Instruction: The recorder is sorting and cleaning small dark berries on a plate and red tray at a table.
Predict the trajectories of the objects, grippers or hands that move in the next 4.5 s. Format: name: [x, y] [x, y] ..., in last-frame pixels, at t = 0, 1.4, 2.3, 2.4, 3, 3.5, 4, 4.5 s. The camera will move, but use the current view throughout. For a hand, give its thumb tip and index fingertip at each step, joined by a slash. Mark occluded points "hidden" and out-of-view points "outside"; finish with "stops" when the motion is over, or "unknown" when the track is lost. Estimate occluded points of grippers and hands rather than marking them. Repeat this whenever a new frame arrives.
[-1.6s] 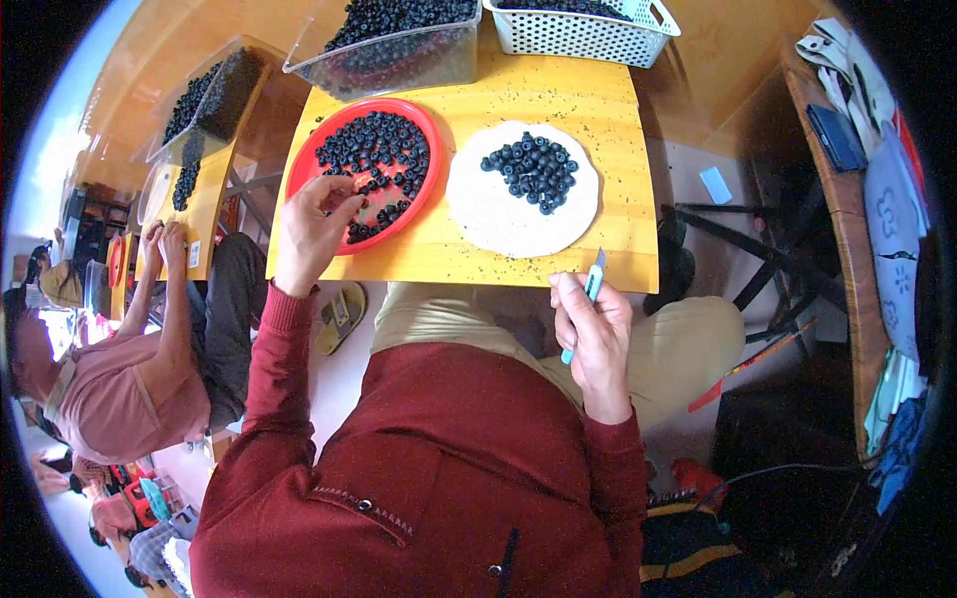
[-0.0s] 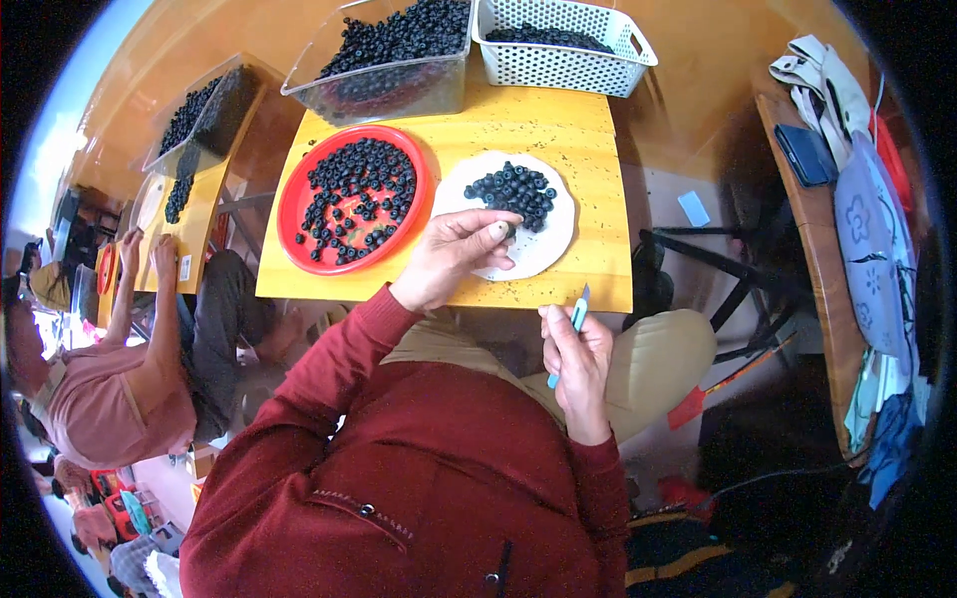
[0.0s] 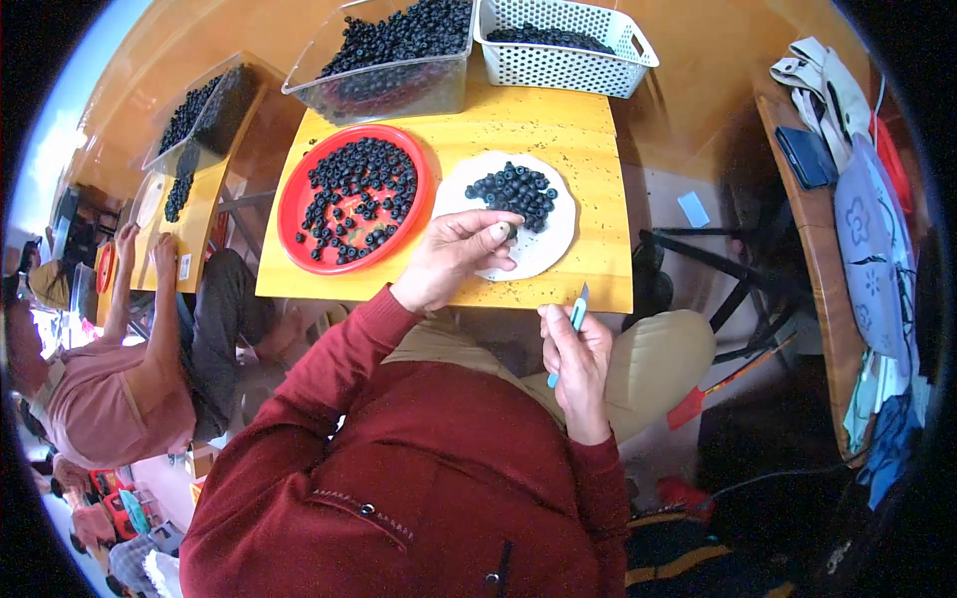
small teal-handled knife: [576, 324] [556, 277] [524, 286] [538, 274] [564, 272] [570, 282] stops
small dark berry: [511, 230] [504, 262] [504, 266] [501, 279] hidden hidden hidden hidden
left hand: [500, 232]/[517, 223] [487, 259]/[500, 255] [487, 261]/[497, 256] [490, 274]/[500, 268] [377, 230]/[372, 220] [474, 231]/[471, 214] [487, 233]/[486, 220] [492, 245]/[505, 229]
right hand: [555, 312]/[543, 313] [529, 268]/[524, 262] [516, 284]/[518, 265] [534, 273]/[537, 256] [560, 272]/[554, 261] [567, 284]/[563, 276] [570, 292]/[564, 284] [569, 286]/[561, 277]

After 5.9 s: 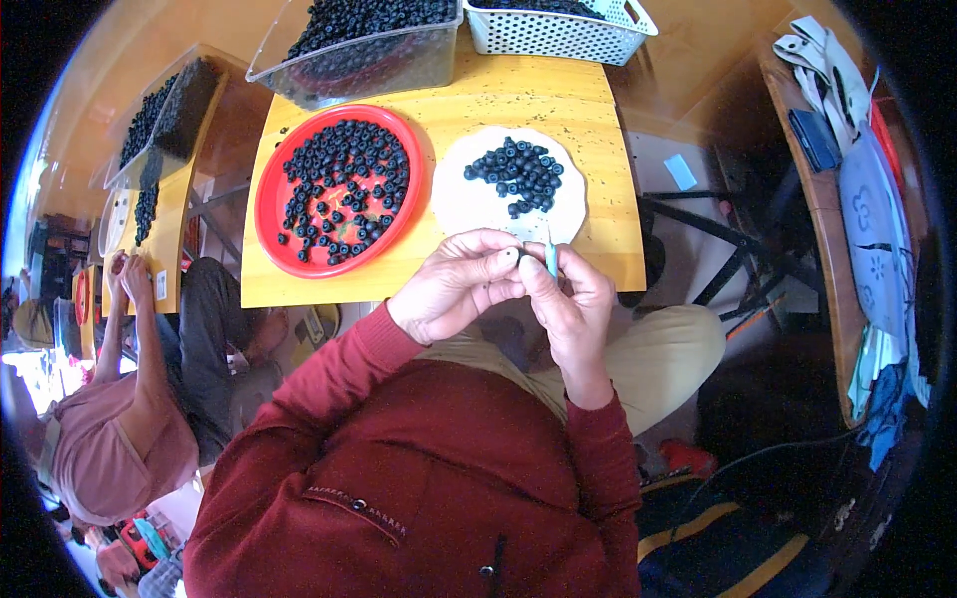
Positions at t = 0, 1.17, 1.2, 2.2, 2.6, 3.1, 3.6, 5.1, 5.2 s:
small teal-handled knife: [552, 262] [542, 271] [545, 266] [545, 279] [550, 279] [595, 260] [592, 267] [567, 263] [564, 264]
small dark berry: [520, 256] [527, 251] [526, 255] [525, 257] [529, 257] [454, 234] hidden hidden hidden
left hand: [500, 253]/[516, 243] [507, 247]/[522, 241] [506, 249]/[522, 244] [504, 252]/[520, 244] [510, 252]/[527, 244] [444, 241]/[445, 228] [479, 242]/[478, 225] [522, 252]/[534, 237] [520, 253]/[533, 240]
right hand: [527, 264]/[524, 254] [543, 268]/[544, 243] [545, 267]/[546, 242] [535, 285]/[543, 252] [541, 284]/[548, 254] [590, 259]/[586, 240] [587, 271]/[587, 255] [541, 260]/[540, 242] [538, 263]/[537, 244]

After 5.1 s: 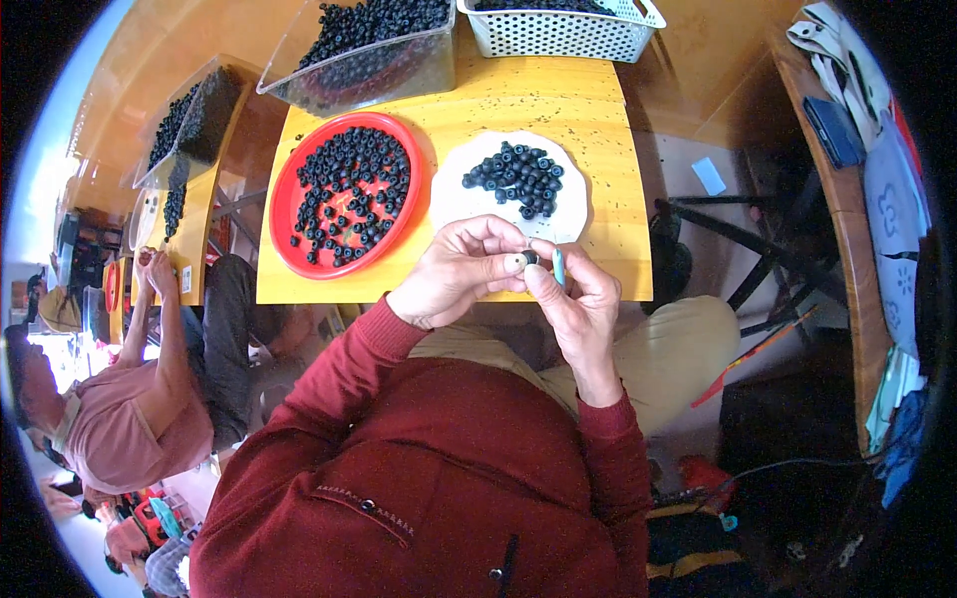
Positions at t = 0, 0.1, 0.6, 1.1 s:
left hand: [510, 257]/[524, 242] [508, 259]/[523, 246] [502, 261]/[515, 258] [511, 270]/[520, 268]
right hand: [531, 266]/[533, 247] [527, 269]/[529, 250] [518, 275]/[522, 264] [544, 275]/[537, 266]

